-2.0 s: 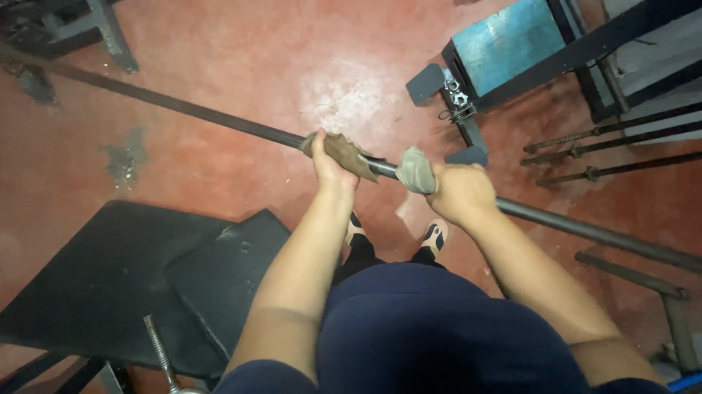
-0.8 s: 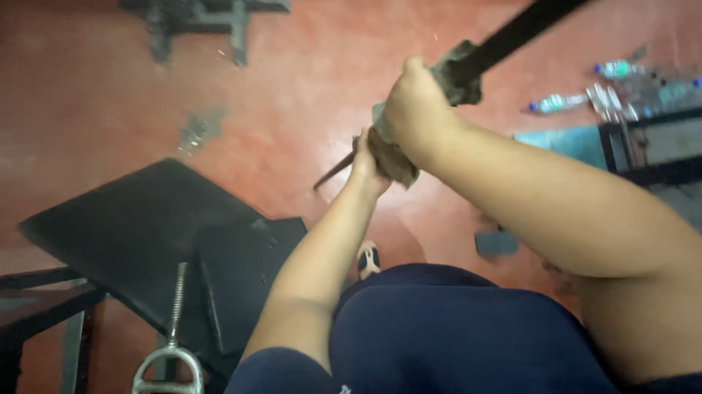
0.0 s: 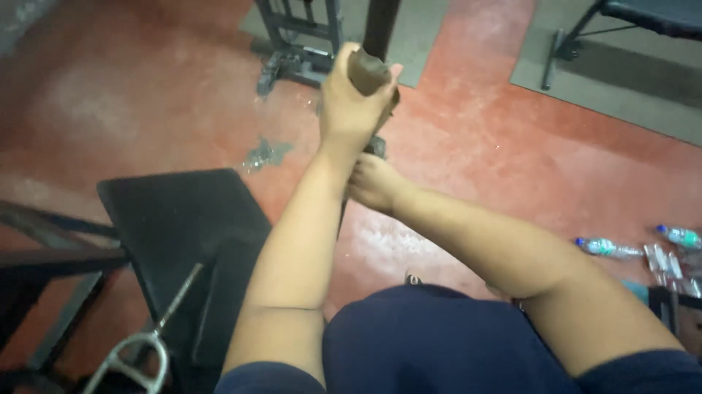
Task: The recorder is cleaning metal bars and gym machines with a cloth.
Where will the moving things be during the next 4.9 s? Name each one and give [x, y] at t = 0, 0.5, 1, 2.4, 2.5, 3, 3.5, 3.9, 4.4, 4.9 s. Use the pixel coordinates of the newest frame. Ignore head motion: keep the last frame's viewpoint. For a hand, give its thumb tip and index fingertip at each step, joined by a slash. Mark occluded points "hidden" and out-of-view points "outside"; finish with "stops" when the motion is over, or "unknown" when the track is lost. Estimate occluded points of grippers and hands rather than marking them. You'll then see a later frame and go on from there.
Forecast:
long dark metal bar: [364, 109] [315, 98] [270, 97] [230, 47] [208, 22] [216, 42] [230, 58] [249, 68] [261, 121] [308, 90]
small brown cloth: [371, 74] [313, 83] [285, 135] [280, 128] [248, 119] outside [236, 42] [180, 102] [225, 50] [302, 73]
grey-green cloth with dark patch: [374, 148] [392, 92] [213, 4] outside outside [250, 111] outside [217, 39] [275, 140] [313, 148]
left hand: [400, 70]/[377, 57] [331, 65]/[306, 60] [298, 124]/[283, 116] [273, 112]/[266, 106] [234, 106]/[235, 100] outside [256, 27]/[222, 6] [187, 96]/[188, 94] [239, 31]/[220, 29] [318, 72]/[307, 53]
right hand: [346, 179]/[335, 169] [409, 73]/[388, 72] [207, 28]/outside outside outside [251, 107]/[245, 70] outside [223, 65]/[228, 14] [262, 148]/[265, 128] [300, 133]/[304, 106]

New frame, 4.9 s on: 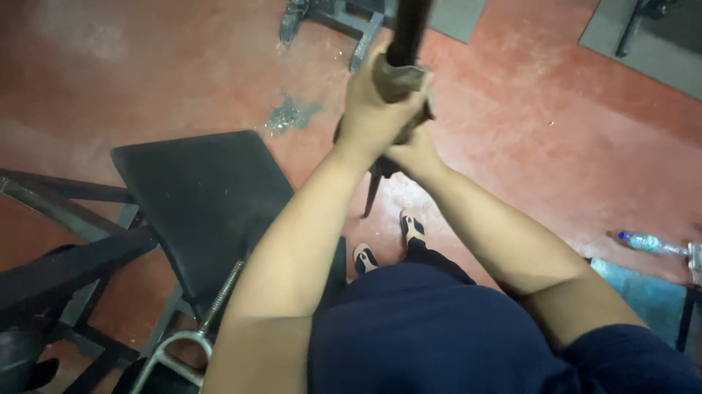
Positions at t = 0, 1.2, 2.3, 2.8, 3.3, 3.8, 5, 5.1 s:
long dark metal bar: [395, 98] [695, 237] [673, 248] [660, 260] [645, 276] [639, 274] outside outside
small brown cloth: [401, 85] outside [686, 277] [663, 283] [645, 299] [625, 282] hidden hidden
grey-green cloth with dark patch: [384, 162] [570, 283] [551, 281] [549, 291] [536, 296] [548, 310] outside outside
left hand: [425, 88]/[412, 59] outside outside [693, 302]/[700, 274] [676, 317]/[680, 291] [659, 303]/[653, 282] outside outside
right hand: [371, 144]/[375, 106] [596, 228]/[633, 217] [573, 239]/[626, 231] [569, 247]/[610, 240] [553, 254]/[578, 247] [551, 317]/[567, 309] outside outside

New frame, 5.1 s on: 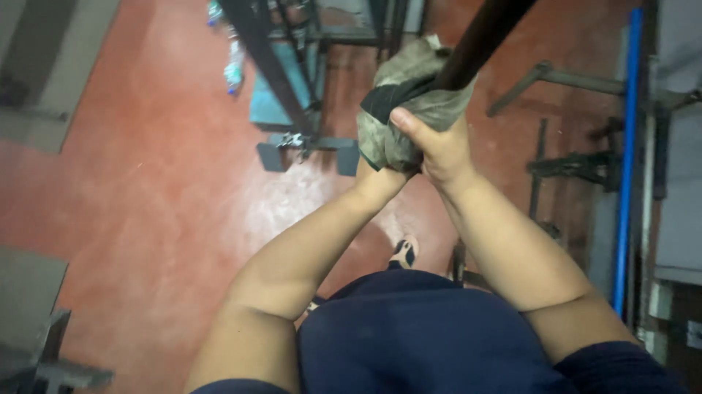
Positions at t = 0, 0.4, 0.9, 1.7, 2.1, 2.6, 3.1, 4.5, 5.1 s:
long dark metal bar: [450, 82] [505, 14] outside outside outside outside outside outside outside
grey-green cloth with dark patch: [411, 101] [487, 7] outside outside outside outside outside outside outside
left hand: [432, 141]/[420, 98] [507, 53]/[506, 12] outside outside outside outside outside outside outside
right hand: [397, 119]/[408, 90] [473, 15]/outside outside outside outside outside outside outside outside

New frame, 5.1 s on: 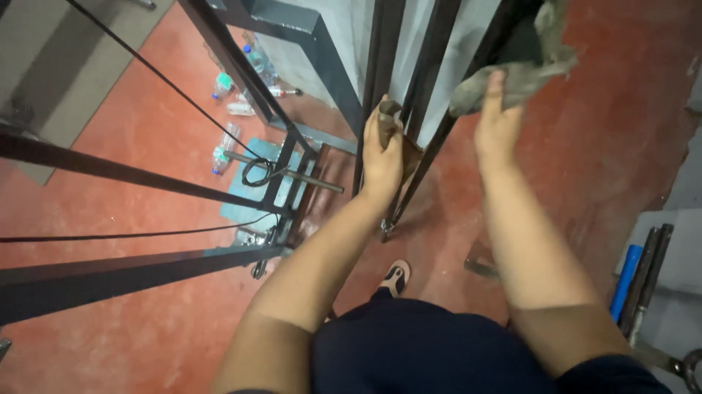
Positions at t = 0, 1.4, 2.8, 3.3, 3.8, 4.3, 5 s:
small brown cloth: [396, 134] [322, 132] [176, 228] [178, 228] [177, 232] [155, 240] [152, 240]
grey-green cloth with dark patch: [521, 60] [364, 124] [219, 196] [218, 193] [213, 198] [189, 203] [184, 202]
left hand: [397, 126]/[388, 100] [334, 139]/[322, 115] [186, 234]/[172, 206] [188, 234]/[179, 208] [186, 237]/[179, 210] [165, 244]/[152, 216] [163, 241]/[148, 216]
right hand: [496, 83]/[495, 74] [354, 152]/[353, 134] [219, 216]/[218, 209] [218, 218]/[219, 205] [213, 219]/[214, 193] [193, 225]/[193, 206] [191, 219]/[186, 206]

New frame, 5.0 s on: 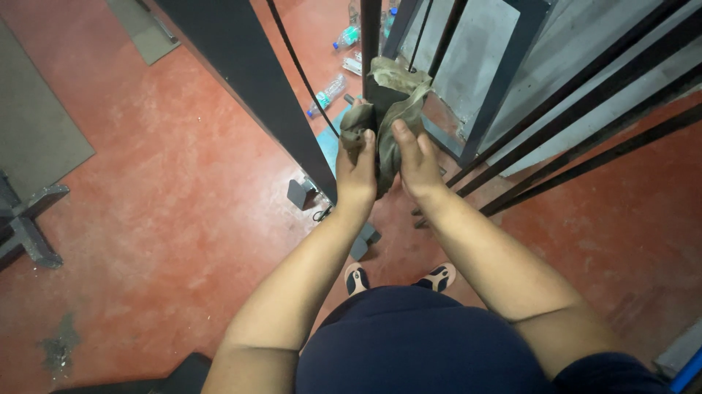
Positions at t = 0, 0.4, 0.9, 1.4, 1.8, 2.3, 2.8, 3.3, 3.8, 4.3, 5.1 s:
small brown cloth: [355, 129] [348, 133] [330, 144] [319, 159] [313, 162] [317, 160] [338, 142] [350, 148] [364, 180] [316, 124] [346, 141]
grey-green cloth with dark patch: [397, 107] [391, 109] [384, 101] [334, 92] [328, 98] [348, 113] [354, 114] [395, 46] [332, 110] [372, 135] [399, 92]
left hand: [370, 133]/[359, 107] [361, 140]/[355, 116] [340, 145]/[324, 125] [319, 153]/[314, 143] [310, 157]/[309, 150] [296, 158]/[307, 143] [340, 147]/[330, 117] [366, 141]/[361, 137] [373, 176]/[364, 164] [292, 132]/[312, 110] [345, 137]/[357, 126]
right hand: [402, 124]/[388, 113] [394, 127]/[379, 119] [390, 113]/[375, 105] [337, 88]/[324, 85] [316, 104]/[315, 74] [342, 127]/[344, 99] [357, 172]/[349, 142] [420, 80]/[397, 76] [340, 115]/[338, 82] [354, 142]/[352, 113] [425, 112]/[405, 110]

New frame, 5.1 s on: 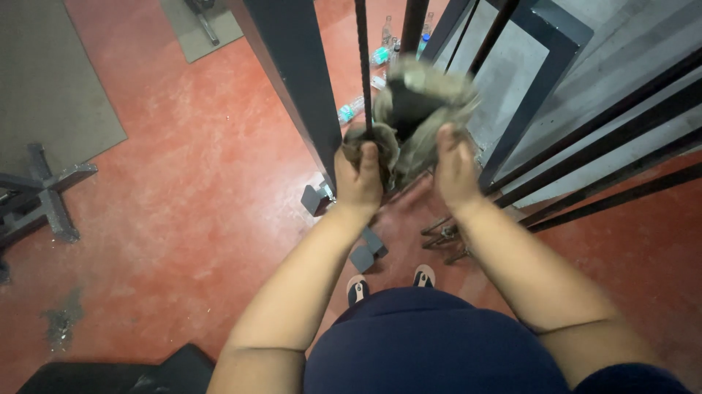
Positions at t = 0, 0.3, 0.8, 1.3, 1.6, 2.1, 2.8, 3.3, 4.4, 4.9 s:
small brown cloth: [371, 148] hidden hidden hidden hidden hidden hidden hidden [381, 151] [388, 150]
grey-green cloth with dark patch: [424, 109] [339, 120] [355, 134] [358, 140] [359, 140] [361, 143] [364, 147] [365, 147] [393, 120] [430, 99]
left hand: [371, 143]/[382, 136] [392, 161]/[385, 134] [393, 170]/[385, 144] [392, 173]/[389, 160] [391, 176]/[390, 169] [395, 179]/[388, 168] [395, 179]/[395, 176] [395, 181]/[393, 168] [365, 138]/[376, 134] [380, 148]/[395, 142]
right hand: [448, 130]/[428, 127] [365, 134]/[367, 112] [365, 141]/[372, 116] [367, 144]/[375, 125] [367, 145]/[374, 130] [370, 149]/[377, 127] [370, 153]/[377, 123] [372, 155]/[382, 126] [388, 191]/[390, 178] [478, 86]/[443, 99]

